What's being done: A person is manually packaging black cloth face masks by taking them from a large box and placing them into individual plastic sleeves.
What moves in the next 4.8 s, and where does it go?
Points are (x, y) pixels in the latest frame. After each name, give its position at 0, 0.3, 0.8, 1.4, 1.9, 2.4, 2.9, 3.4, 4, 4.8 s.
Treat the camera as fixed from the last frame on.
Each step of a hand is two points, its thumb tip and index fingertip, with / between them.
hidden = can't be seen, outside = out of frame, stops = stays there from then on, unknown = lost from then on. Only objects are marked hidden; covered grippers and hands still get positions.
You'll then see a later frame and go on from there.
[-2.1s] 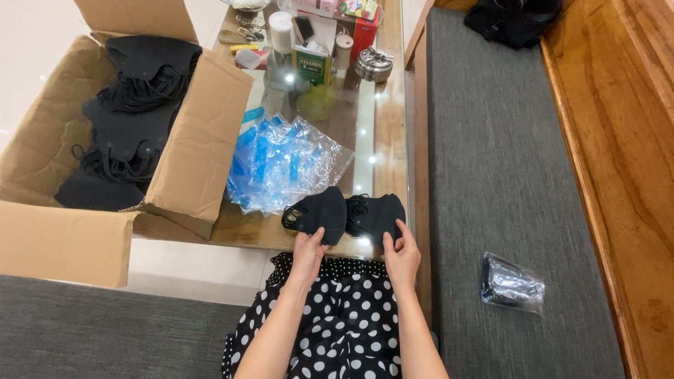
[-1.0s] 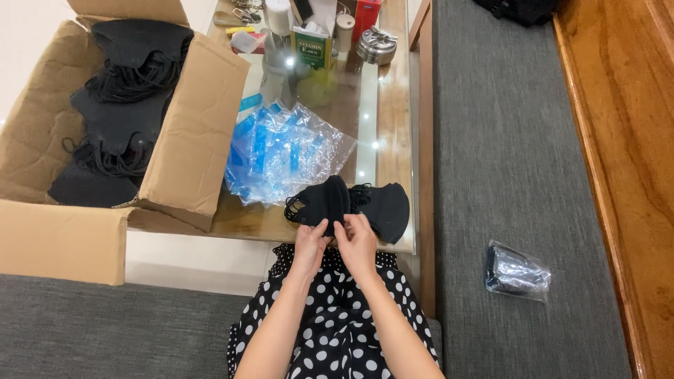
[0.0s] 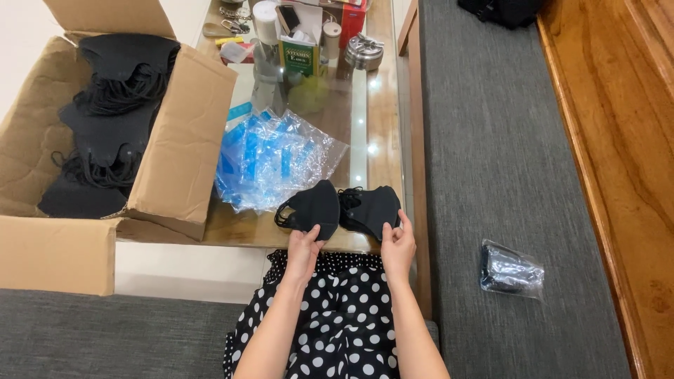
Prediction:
black cloth face mask: hidden hidden hidden hidden hidden (316, 208) (318, 206) (354, 208) (375, 211) (373, 211)
right hand: (390, 227)/(401, 214) (386, 228)/(397, 213) (386, 229)/(391, 214) (385, 228)/(390, 214) (380, 223)/(386, 208) (338, 225)/(343, 208) (328, 229)/(330, 224) (370, 222)/(366, 218) (392, 229)/(401, 215) (383, 230)/(395, 219)

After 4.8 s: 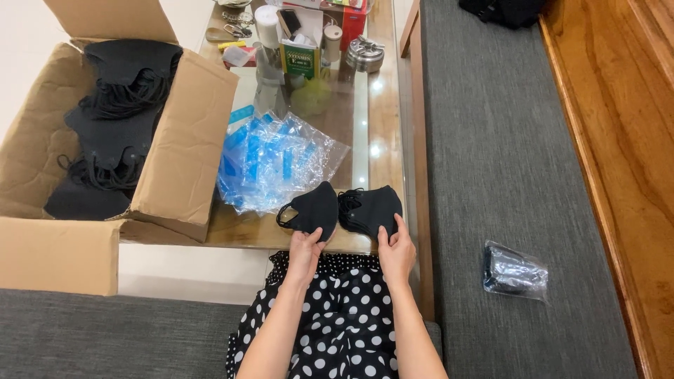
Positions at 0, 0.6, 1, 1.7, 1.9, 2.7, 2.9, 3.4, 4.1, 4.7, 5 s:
black cloth face mask: hidden hidden hidden (317, 209) (316, 209) (354, 201) (377, 204) (375, 209) stops
right hand: (384, 230)/(397, 219) (382, 230)/(395, 217) (364, 229)/(370, 214) (334, 231)/(342, 214) (331, 233)/(339, 215) (371, 215)/(370, 212) (393, 218)/(394, 216) (392, 227)/(401, 211) (389, 227)/(394, 213) (375, 226)/(379, 210) (344, 227)/(343, 213)

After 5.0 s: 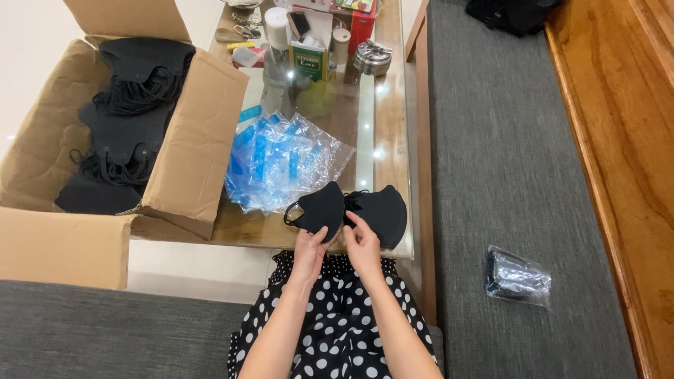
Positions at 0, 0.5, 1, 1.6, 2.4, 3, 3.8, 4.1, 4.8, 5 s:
small bunch of black face masks: (321, 211) (317, 209) (316, 210) (320, 211) (319, 213) (319, 213) (318, 210) (322, 208) (372, 205) (374, 214)
black cloth face mask: (322, 211) (326, 206) (323, 209) (380, 210) (379, 213) (379, 212) (379, 215) (379, 215) hidden hidden
left hand: (328, 225)/(317, 213) (326, 229)/(317, 219) (326, 231)/(316, 219) (326, 231)/(318, 217) (325, 229)/(318, 216) (324, 228)/(316, 217) (322, 224)/(315, 214) (325, 222)/(325, 215) (333, 253)/(334, 243) (329, 252)/(333, 244)
right hand: (348, 228)/(348, 214) (329, 237)/(334, 221) (340, 228)/(338, 223) (398, 228)/(404, 219) (388, 230)/(397, 218) (388, 230)/(397, 217) (383, 228)/(392, 215) (345, 232)/(347, 224) (382, 222)/(387, 216) (392, 230)/(398, 222)

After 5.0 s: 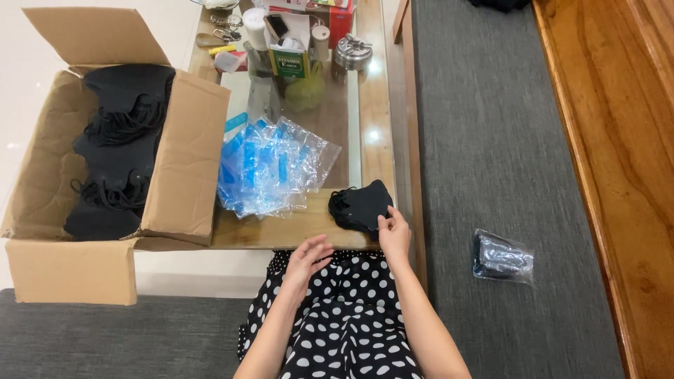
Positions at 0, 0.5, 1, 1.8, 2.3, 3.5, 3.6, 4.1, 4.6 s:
stack of black face masks: (360, 208) (358, 215) (354, 223) (358, 222) (354, 223) (355, 219) (352, 221) (334, 229) (351, 227)
left hand: (322, 246)/(326, 237) (322, 242)/(327, 232) (331, 236)/(335, 223) (343, 235)/(351, 199) (344, 236)/(355, 204) (351, 226)/(331, 196) (334, 214)/(318, 198) (311, 207)/(326, 217) (330, 199)/(328, 198)
right hand: (382, 219)/(389, 210) (372, 215)/(394, 203) (365, 223)/(387, 216) (353, 232)/(365, 214) (356, 238)/(364, 216) (360, 233)/(367, 222) (355, 236)/(361, 224) (336, 218)/(356, 214) (368, 225)/(369, 225)

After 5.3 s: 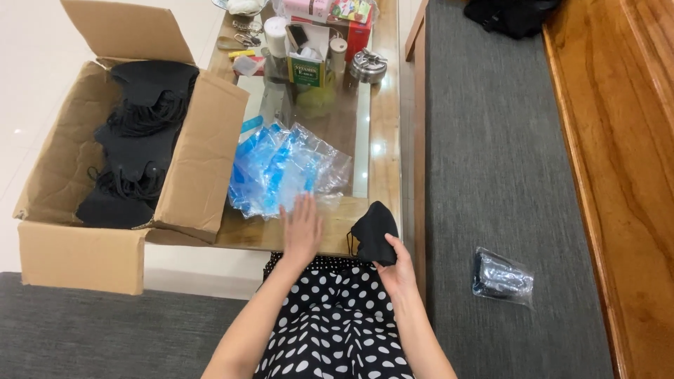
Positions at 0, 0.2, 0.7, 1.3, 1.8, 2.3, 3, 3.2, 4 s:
stack of black face masks: (374, 233) (370, 232) (360, 237) (358, 237) (357, 237) (361, 231) (360, 228) (357, 223) (350, 238)
clear plastic sleeve with blue strip: (319, 179) (324, 204) (327, 202) (329, 202) (328, 201) (334, 202) (342, 204) (346, 205) (353, 234)
left hand: (319, 216)/(314, 196) (337, 238)/(332, 228) (327, 243)/(334, 223) (331, 236)/(330, 231) (328, 222)/(329, 226) (338, 226)/(338, 226) (340, 215)/(319, 206) (352, 223)/(342, 210) (341, 231)/(336, 230)
right hand: (384, 232)/(384, 232) (376, 228)/(382, 228) (364, 231)/(370, 238) (363, 231)/(369, 238) (364, 229)/(368, 236) (368, 221)/(371, 228) (367, 222)/(373, 227) (374, 207)/(370, 210) (366, 218)/(365, 222)

